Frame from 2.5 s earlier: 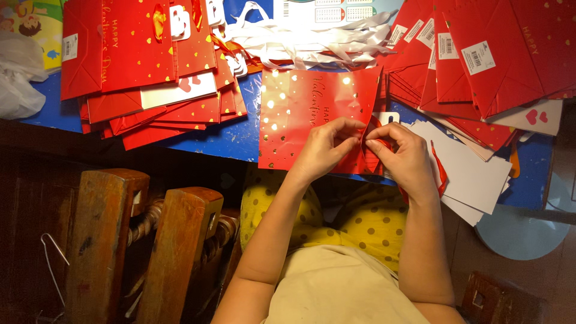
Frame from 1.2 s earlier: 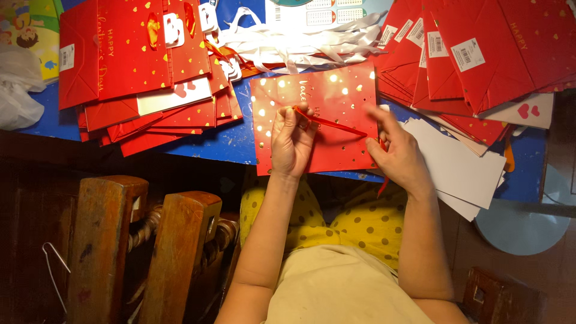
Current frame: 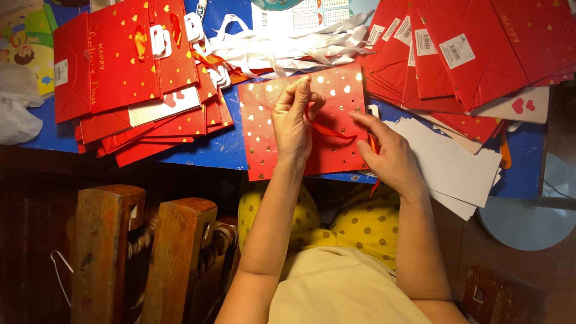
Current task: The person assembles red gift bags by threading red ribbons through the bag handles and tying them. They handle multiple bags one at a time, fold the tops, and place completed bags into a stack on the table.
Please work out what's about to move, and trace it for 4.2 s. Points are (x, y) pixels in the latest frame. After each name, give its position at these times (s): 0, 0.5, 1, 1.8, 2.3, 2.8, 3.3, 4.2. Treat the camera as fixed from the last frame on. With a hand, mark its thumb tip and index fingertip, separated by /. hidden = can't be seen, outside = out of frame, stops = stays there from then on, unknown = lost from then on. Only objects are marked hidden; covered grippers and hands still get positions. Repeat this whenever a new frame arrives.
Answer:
red satin ribbon: (331, 132) (330, 131) (336, 136) (336, 135) (338, 136) (334, 137) (342, 118) (356, 118)
left hand: (301, 85)/(308, 82) (305, 84)/(311, 77) (331, 97)/(337, 96) (332, 106)/(335, 97) (339, 104)/(337, 98) (331, 98)/(329, 89) (329, 103)/(333, 91) (343, 121)/(336, 99)
right hand: (359, 142)/(353, 120) (360, 144)/(350, 133) (364, 124)/(370, 96) (364, 103)/(361, 92) (363, 104)/(359, 92) (351, 110)/(352, 105) (389, 92)/(384, 95) (393, 102)/(384, 108)

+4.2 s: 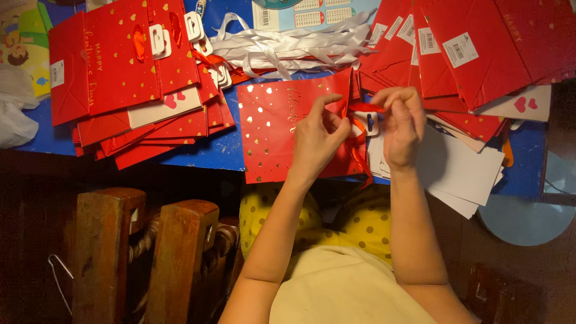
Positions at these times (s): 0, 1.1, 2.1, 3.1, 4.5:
red Valentine's gift bag with gold hearts: (299, 128) (287, 121) (286, 116) (288, 123) (292, 134)
red satin ribbon: (358, 117) (343, 143) (342, 156) (327, 137) (360, 160)
left hand: (345, 120)/(338, 98) (335, 120)/(335, 101) (333, 123)/(339, 111) (335, 128)/(339, 115) (346, 146)/(346, 139)
right hand: (396, 101)/(386, 107) (340, 151)/(342, 145) (333, 138)/(335, 131) (332, 141)/(342, 144) (375, 151)/(372, 144)

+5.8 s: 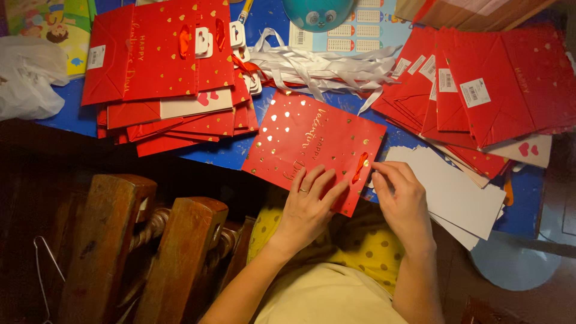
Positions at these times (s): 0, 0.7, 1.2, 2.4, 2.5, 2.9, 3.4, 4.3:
red Valentine's gift bag with gold hearts: (315, 151) (354, 154) (174, 74) (165, 73) stops
red satin ribbon: (361, 168) (415, 171) (224, 68) (212, 75) stops
red gift bag with barcode label: (513, 86) (513, 86) (513, 86) (513, 86) (499, 84) (504, 82) (345, 147) (307, 160)
left hand: (335, 210)/(345, 180) (381, 232)/(388, 224) (292, 185)/(295, 180) (430, 159)/(453, 133) (434, 151)/(457, 123) (437, 140)/(436, 104) (301, 159)/(272, 115) (367, 183)/(351, 136)
right hand: (377, 174)/(376, 163) (406, 192)/(462, 144) (258, 98)/(271, 59) (451, 140)/(481, 122) (450, 141)/(482, 119) (464, 138)/(474, 124) (359, 196)/(362, 174) (368, 106)/(369, 98)

